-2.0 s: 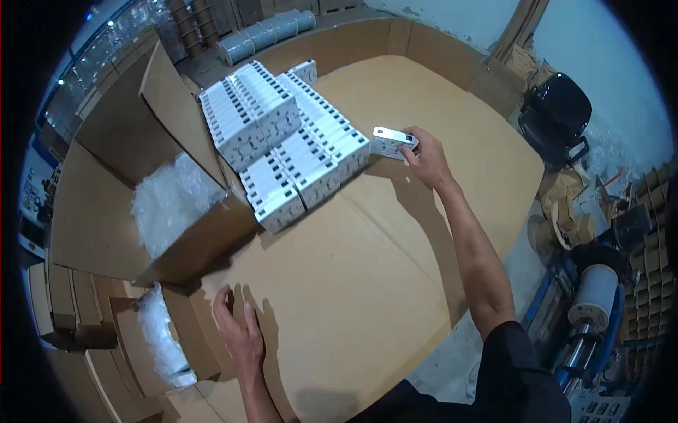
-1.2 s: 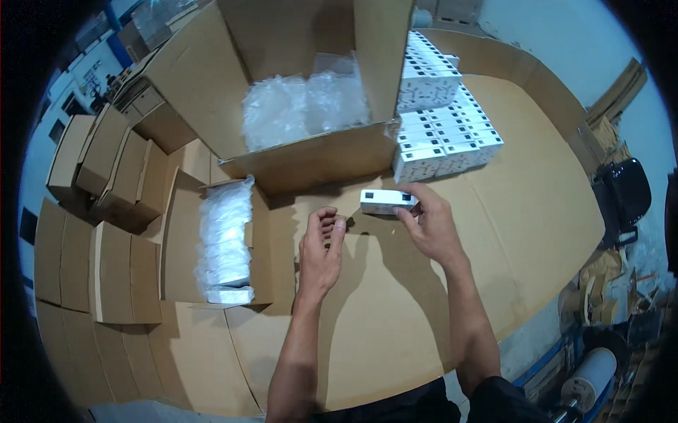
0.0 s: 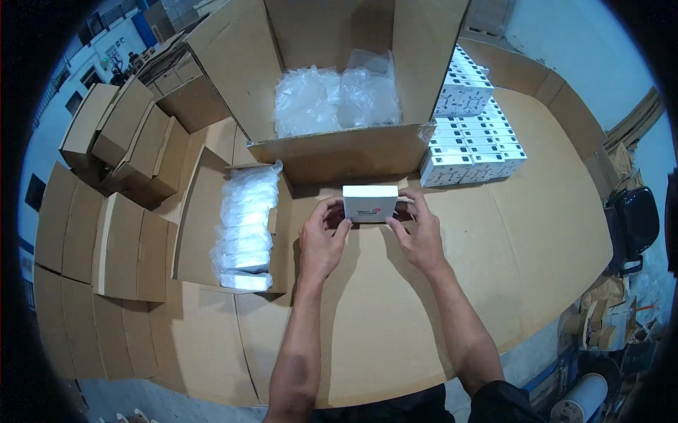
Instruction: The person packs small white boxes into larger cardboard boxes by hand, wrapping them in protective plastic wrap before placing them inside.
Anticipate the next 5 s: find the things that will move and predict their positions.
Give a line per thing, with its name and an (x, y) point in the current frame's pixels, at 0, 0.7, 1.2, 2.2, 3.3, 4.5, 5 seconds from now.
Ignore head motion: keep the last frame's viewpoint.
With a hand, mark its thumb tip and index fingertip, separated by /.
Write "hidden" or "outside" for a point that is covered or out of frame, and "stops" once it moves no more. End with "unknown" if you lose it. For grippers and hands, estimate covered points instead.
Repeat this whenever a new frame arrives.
clear plastic bag: hidden hidden hidden hidden (334, 52) (369, 271) (375, 274)
left hand: (351, 220)/(344, 200) (330, 216)/(324, 197) (355, 146)/(365, 143) (361, 150)/(362, 147) (324, 34)/(308, 28) (358, 249)/(359, 248) (350, 247)/(352, 257)
right hand: (394, 220)/(402, 194) (413, 218)/(419, 185) (404, 217)/(405, 195) (410, 219)/(410, 200) (406, 219)/(406, 199) (392, 244)/(394, 253) (404, 241)/(400, 239)

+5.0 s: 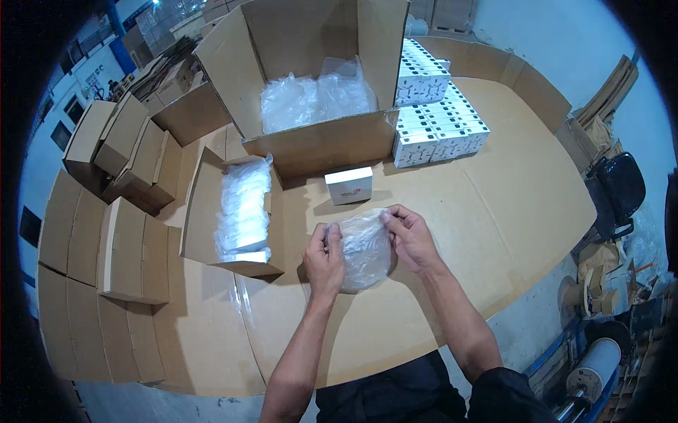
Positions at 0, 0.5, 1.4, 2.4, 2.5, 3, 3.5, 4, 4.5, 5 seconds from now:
clear plastic bag: (362, 249) (346, 238) (354, 238) (364, 243) (367, 240) (365, 246) (364, 247) (365, 252) (359, 256) (360, 257)
left hand: (337, 225)/(341, 236) (309, 221)/(318, 232) (320, 220)/(325, 224) (346, 232)/(348, 243) (345, 230)/(346, 242) (338, 222)/(343, 227) (332, 222)/(340, 234) (364, 234)/(343, 221) (362, 237)/(343, 223) (370, 249)/(346, 220)
right hand: (385, 215)/(381, 214) (370, 246)/(374, 243) (383, 218)/(381, 227) (397, 208)/(394, 217) (399, 206)/(395, 219) (396, 208)/(395, 221) (396, 206)/(391, 204) (379, 223)/(378, 217) (382, 236)/(378, 230) (361, 232)/(363, 227)

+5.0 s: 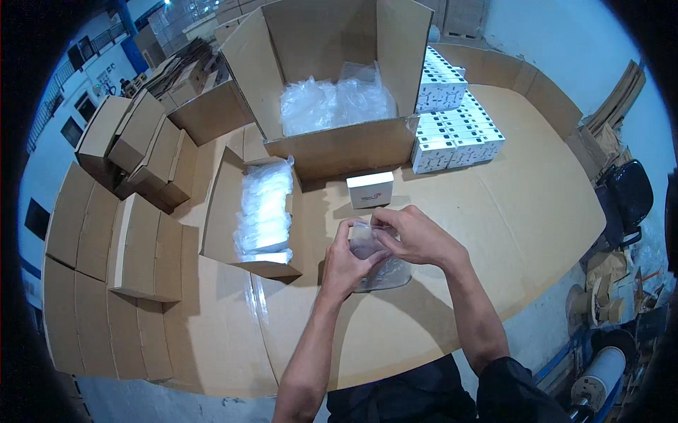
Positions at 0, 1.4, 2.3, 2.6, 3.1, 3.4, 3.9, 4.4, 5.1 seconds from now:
small white box with logo: (370, 190) (388, 188) (387, 200) (384, 206) (374, 213) (366, 209) (369, 218) (367, 231) (361, 234)
clear plastic bag: (378, 260) (376, 249) (373, 252) (374, 253) (369, 257) (365, 255) (368, 251) (366, 247) (363, 246)
left hand: (388, 252)/(365, 223) (384, 246)/(360, 225) (382, 247)/(360, 226) (385, 247)/(363, 227) (378, 242)/(363, 223) (356, 220)/(358, 220) (337, 217)/(349, 217) (339, 213)/(353, 204) (327, 214)/(345, 207)
right hand: (381, 235)/(382, 231) (410, 189)/(411, 171) (415, 200)/(421, 187) (409, 203)/(415, 189) (399, 206)/(404, 196) (388, 220)/(393, 188) (390, 223)/(390, 191) (391, 220)/(386, 210) (391, 221)/(389, 215)

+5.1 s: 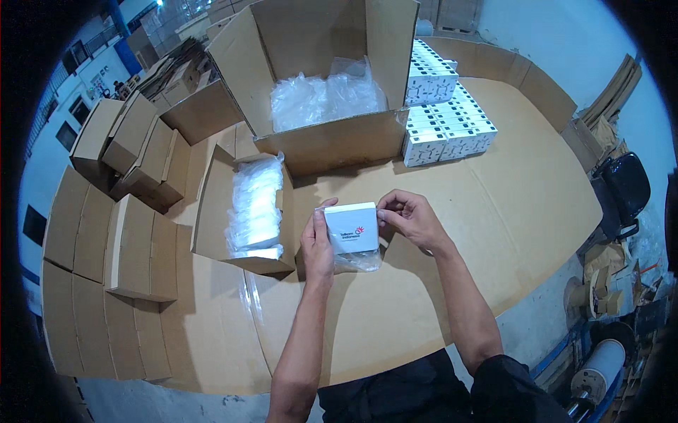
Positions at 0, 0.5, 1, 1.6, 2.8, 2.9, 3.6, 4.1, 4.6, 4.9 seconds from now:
small white box with logo: (352, 228) (356, 226) (361, 219) (359, 225) (363, 229) (364, 229) (363, 228) (365, 221) (370, 221) (364, 224)
clear plastic bag: (354, 241) (354, 224) (358, 217) (355, 218) (361, 225) (362, 224) (360, 226) (361, 220) (369, 221) (363, 224)
left hand: (317, 209)/(336, 202) (319, 208)/(337, 197) (322, 209)/(340, 194) (348, 213)/(342, 204) (349, 218)/(340, 220) (350, 218)/(340, 220) (348, 214)/(338, 213) (356, 226)/(336, 219) (368, 227)/(365, 213) (365, 226)/(355, 212)
right hand: (381, 215)/(379, 209) (387, 206)/(386, 202) (394, 198)/(394, 195) (377, 216)/(374, 203) (382, 215)/(391, 212) (382, 215)/(390, 210) (382, 225)/(374, 210) (384, 219)/(378, 206) (386, 221)/(378, 207) (387, 224)/(380, 210)

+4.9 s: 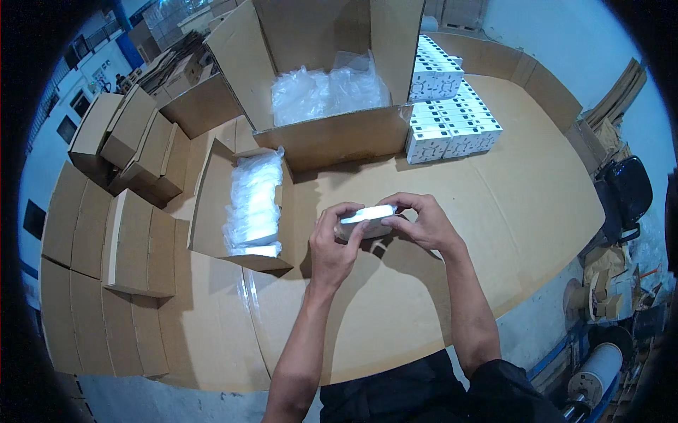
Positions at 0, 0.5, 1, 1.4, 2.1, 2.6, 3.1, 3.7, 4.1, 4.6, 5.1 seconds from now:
small white box with logo: (367, 221) (368, 220) (369, 221) (341, 198) (276, 216) (261, 230) (256, 240) (257, 248) (257, 248) hidden hidden
clear plastic bag: (366, 221) (367, 219) (366, 221) (337, 197) (275, 214) (259, 229) (255, 240) (256, 247) (256, 247) hidden hidden
small cardboard carton with hinged lid: (248, 205) (248, 205) (248, 205) (248, 205) (248, 205) (248, 205) (248, 205) (248, 205) (248, 205) (248, 208) (272, 222)
left hand: (367, 223)/(357, 209) (366, 220)/(356, 205) (358, 279)/(333, 245) (350, 337)/(337, 310) (349, 335)/(339, 311) (349, 336)/(340, 313) (350, 334)/(341, 312) (352, 336)/(343, 313) (352, 336)/(336, 308) (299, 230)/(229, 246) (288, 256)/(224, 247)
right hand: (390, 222)/(382, 208) (389, 219)/(381, 194) (390, 220)/(380, 199) (373, 207)/(375, 177) (311, 228)/(306, 202) (303, 238)/(264, 227) (294, 242)/(257, 231) (292, 278)/(257, 239) (295, 277)/(259, 239) (369, 276)/(361, 223) (385, 294)/(393, 244)

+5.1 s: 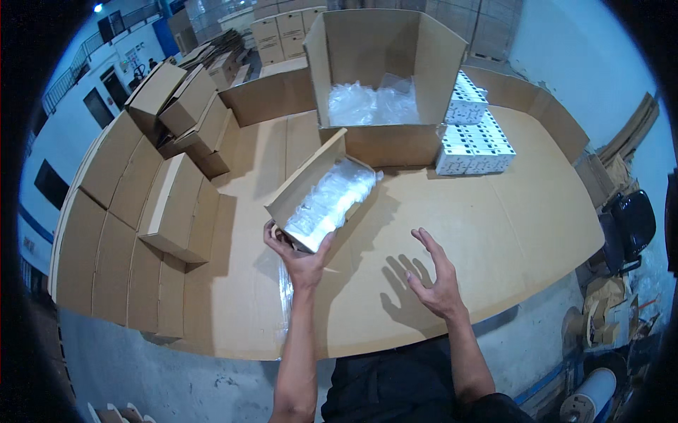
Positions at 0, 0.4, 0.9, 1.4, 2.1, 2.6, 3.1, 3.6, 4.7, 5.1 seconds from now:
small cardboard carton with hinged lid: (326, 201) (354, 226) (380, 235) (382, 234) stops
left hand: (333, 234)/(274, 220) (335, 258)/(293, 218) (351, 265)/(321, 215) (350, 270)/(331, 231) (355, 267)/(334, 239) (355, 267)/(340, 232) (350, 268)/(345, 248) (345, 269)/(343, 248) (347, 272)/(344, 254) (349, 271)/(350, 257)
right hand: (413, 273)/(424, 230) (414, 263)/(433, 232) (401, 266)/(435, 234) (407, 253)/(430, 250) (393, 272)/(399, 256) (397, 273)/(400, 262) (421, 271)/(429, 255) (436, 258)/(443, 248) (439, 257)/(443, 249) (412, 270)/(411, 264)

